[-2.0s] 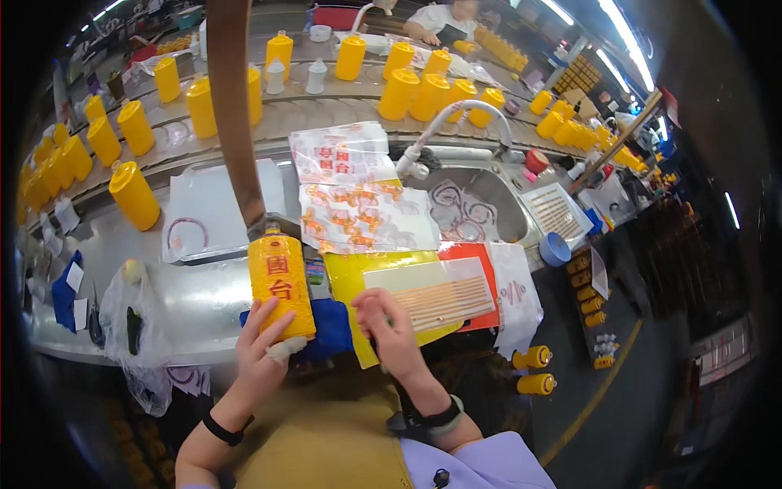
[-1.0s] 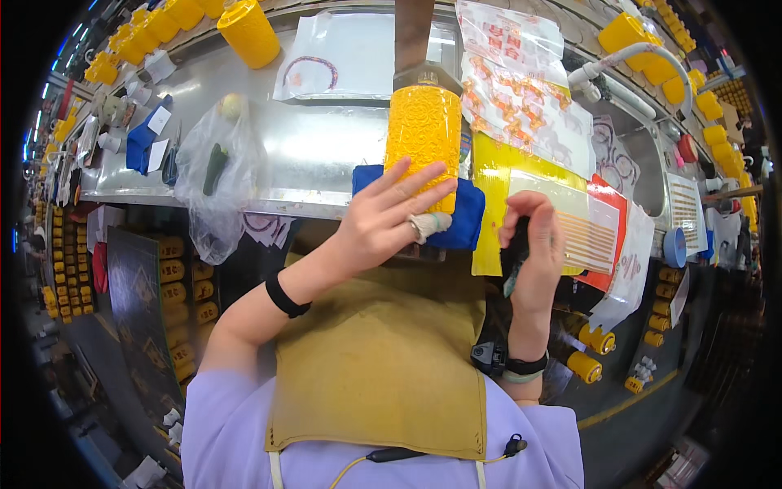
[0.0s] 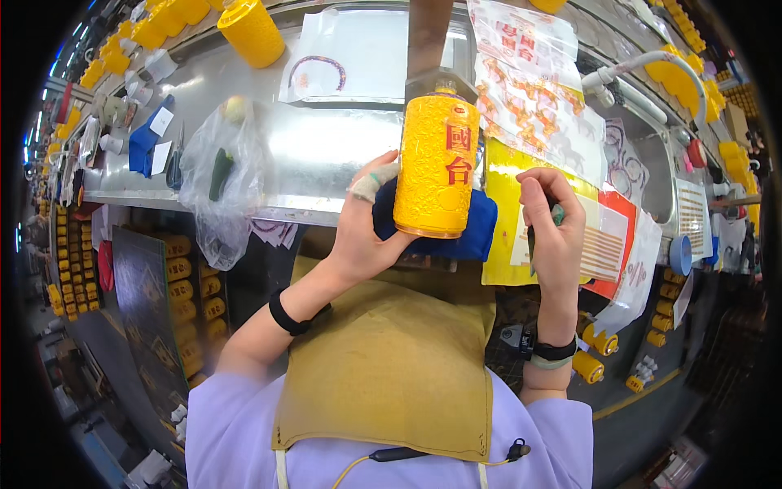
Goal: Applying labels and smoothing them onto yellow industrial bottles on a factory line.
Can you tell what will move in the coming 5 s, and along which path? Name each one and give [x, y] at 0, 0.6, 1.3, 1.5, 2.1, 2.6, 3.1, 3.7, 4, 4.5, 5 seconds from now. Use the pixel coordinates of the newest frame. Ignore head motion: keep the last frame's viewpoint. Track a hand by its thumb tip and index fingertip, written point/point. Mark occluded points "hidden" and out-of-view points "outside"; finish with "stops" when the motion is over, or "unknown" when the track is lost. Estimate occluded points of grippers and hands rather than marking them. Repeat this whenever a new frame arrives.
black and green squeegee: [545, 230] [506, 204] [509, 138] [504, 134] [508, 144] [504, 145] [505, 146] [503, 137] stops
left hand: [420, 224]/[399, 173] [436, 174]/[410, 129] [454, 180]/[418, 116] [452, 181]/[417, 121] [437, 137]/[414, 111] [412, 120]/[407, 107] [435, 128]/[422, 108] [423, 126]/[419, 103] [430, 133]/[420, 84] [432, 121]/[430, 95] [435, 120]/[420, 115]
right hand: [524, 183]/[519, 185] [474, 164]/[489, 135] [459, 122]/[476, 102] [450, 119]/[467, 108] [460, 121]/[469, 108] [453, 127]/[468, 109] [454, 128]/[470, 109] [458, 125]/[461, 108] [459, 120]/[464, 114] [467, 113]/[469, 111] [467, 115]/[469, 115]

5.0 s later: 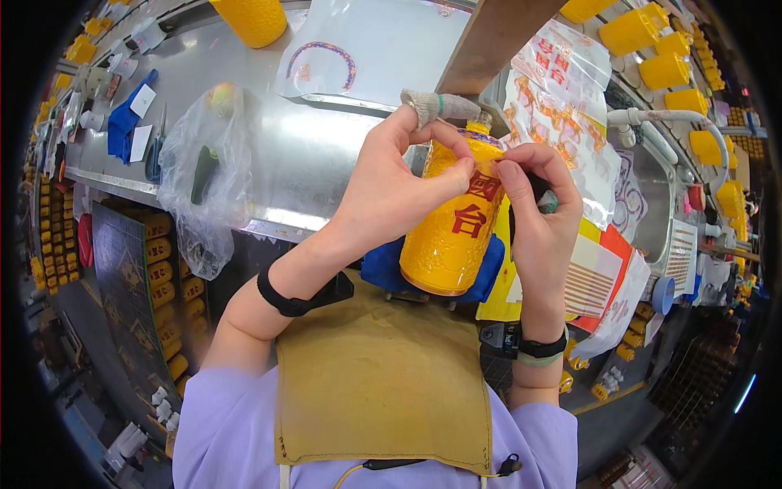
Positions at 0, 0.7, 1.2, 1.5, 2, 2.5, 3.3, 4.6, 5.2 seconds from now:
yellow bottle with red characters: [452, 216] [461, 209] [481, 183] [475, 176] [470, 181] [474, 176] [463, 196] [453, 209] [453, 212]
black and green squeegee: [542, 196] [547, 180] hidden hidden hidden hidden [548, 225] [531, 168] [534, 177]
left hand: [465, 163]/[447, 151] [387, 170]/[381, 121] [289, 192]/[283, 180] [291, 191]/[281, 175] [301, 196]/[295, 189] [288, 176]/[286, 167] [335, 155]/[319, 112] [468, 242]/[435, 150] unknown
right hand: [502, 163]/[503, 161] [503, 162]/[508, 147] [519, 128]/[510, 120] [535, 133]/[525, 116] [545, 137]/[532, 113] [563, 113]/[542, 116] [538, 187]/[536, 160] [485, 141]/[487, 134] [492, 147]/[490, 140]

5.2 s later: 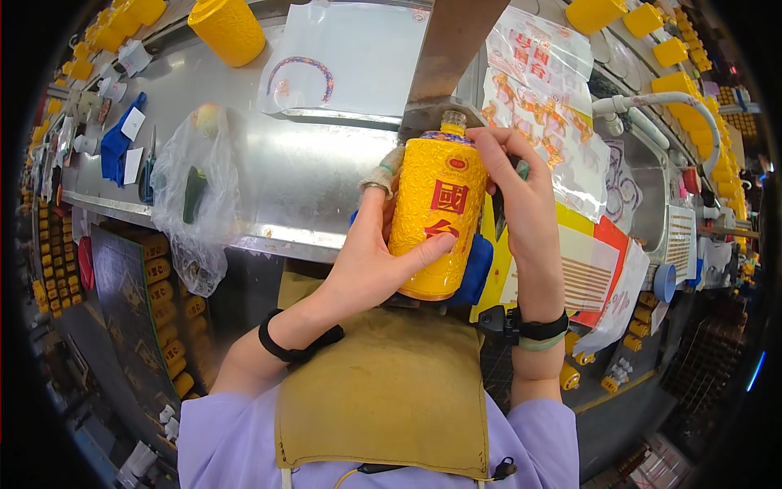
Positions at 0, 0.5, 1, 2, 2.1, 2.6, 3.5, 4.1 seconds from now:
black and green squeegee: [517, 172] [514, 170] [515, 170] [506, 222] [507, 221] [508, 206] [461, 156] [516, 203]
right hand: [471, 146]/[469, 139] [463, 154]/[467, 140] [464, 150]/[467, 140] [467, 199]/[485, 153] [467, 199]/[485, 154] [490, 199]/[500, 154] [495, 153]/[473, 126] [530, 208]/[533, 189]

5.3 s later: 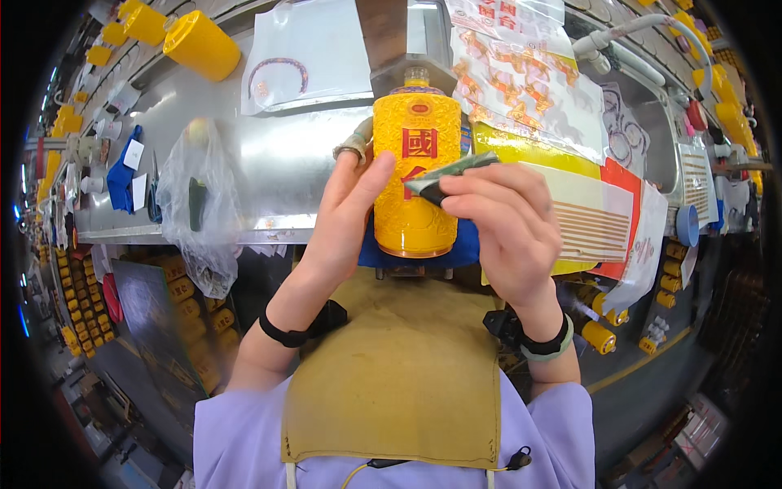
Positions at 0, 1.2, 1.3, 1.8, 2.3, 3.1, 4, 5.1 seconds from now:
black and green squeegee: [450, 178] [497, 170] [499, 170] [442, 130] [395, 221] [476, 159] [485, 178] [495, 170]
left hand: [380, 153]/[390, 128] [437, 267]/[438, 188] [436, 276]/[442, 202] [366, 245]/[358, 158] [299, 214]/[323, 137] [432, 259]/[402, 183] [433, 255]/[418, 195] [430, 252]/[440, 201]
right hand: [458, 209]/[446, 208] [508, 164]/[517, 145] [511, 159]/[517, 136] [470, 149]/[441, 135] [411, 229]/[374, 225] [484, 152]/[491, 127] [448, 179]/[454, 166] [527, 136]/[500, 120]

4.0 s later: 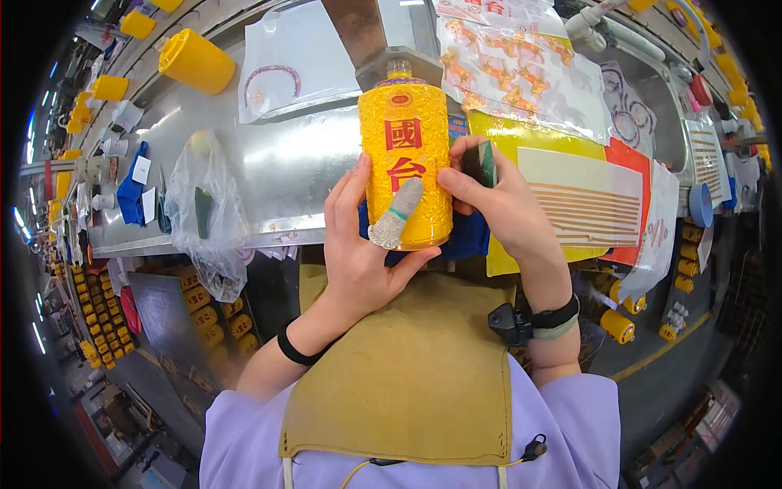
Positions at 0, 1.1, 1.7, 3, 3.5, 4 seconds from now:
black and green squeegee: [480, 165] [491, 156] [440, 160] [607, 229] hidden hidden
left hand: [433, 248]/[411, 188] [429, 245]/[436, 192] [384, 248]/[379, 172] [323, 178]/[327, 134] stops
right hand: [441, 169]/[448, 156] [520, 119]/[491, 105] [468, 143]/[442, 110] [590, 216]/[611, 228] [655, 231]/[660, 238] [662, 237]/[661, 239]

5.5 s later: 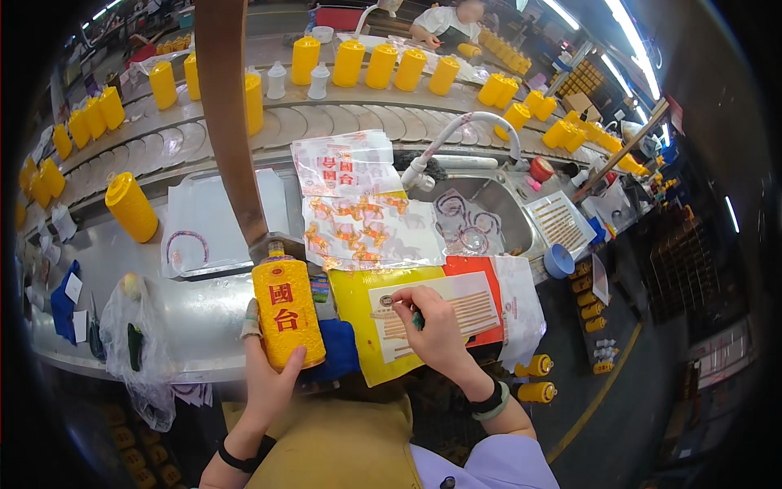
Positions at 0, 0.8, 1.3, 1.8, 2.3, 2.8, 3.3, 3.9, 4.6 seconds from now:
black and green squeegee: [417, 319] [398, 334] [339, 356] [338, 354] [339, 353] [339, 351] [577, 327] [534, 349] [343, 333]
small round sticker: [386, 301] [368, 317] [295, 344] [285, 345] [284, 343] [283, 341] [282, 340] [292, 335] [304, 338]
left hand: [300, 350]/[257, 304] [275, 340]/[258, 305] [270, 342]/[259, 308] [288, 349]/[262, 306] [280, 352]/[250, 313] [280, 348]/[255, 310] [264, 339]/[256, 308] [290, 348]/[263, 306] [308, 353]/[266, 310]
right hand: [397, 308]/[398, 300] [378, 323]/[373, 313] [313, 350]/[305, 332] [315, 348]/[319, 333] [304, 357]/[311, 343] [314, 353]/[321, 338] [536, 425]/[592, 298] [528, 381]/[585, 309] [306, 334]/[327, 332]

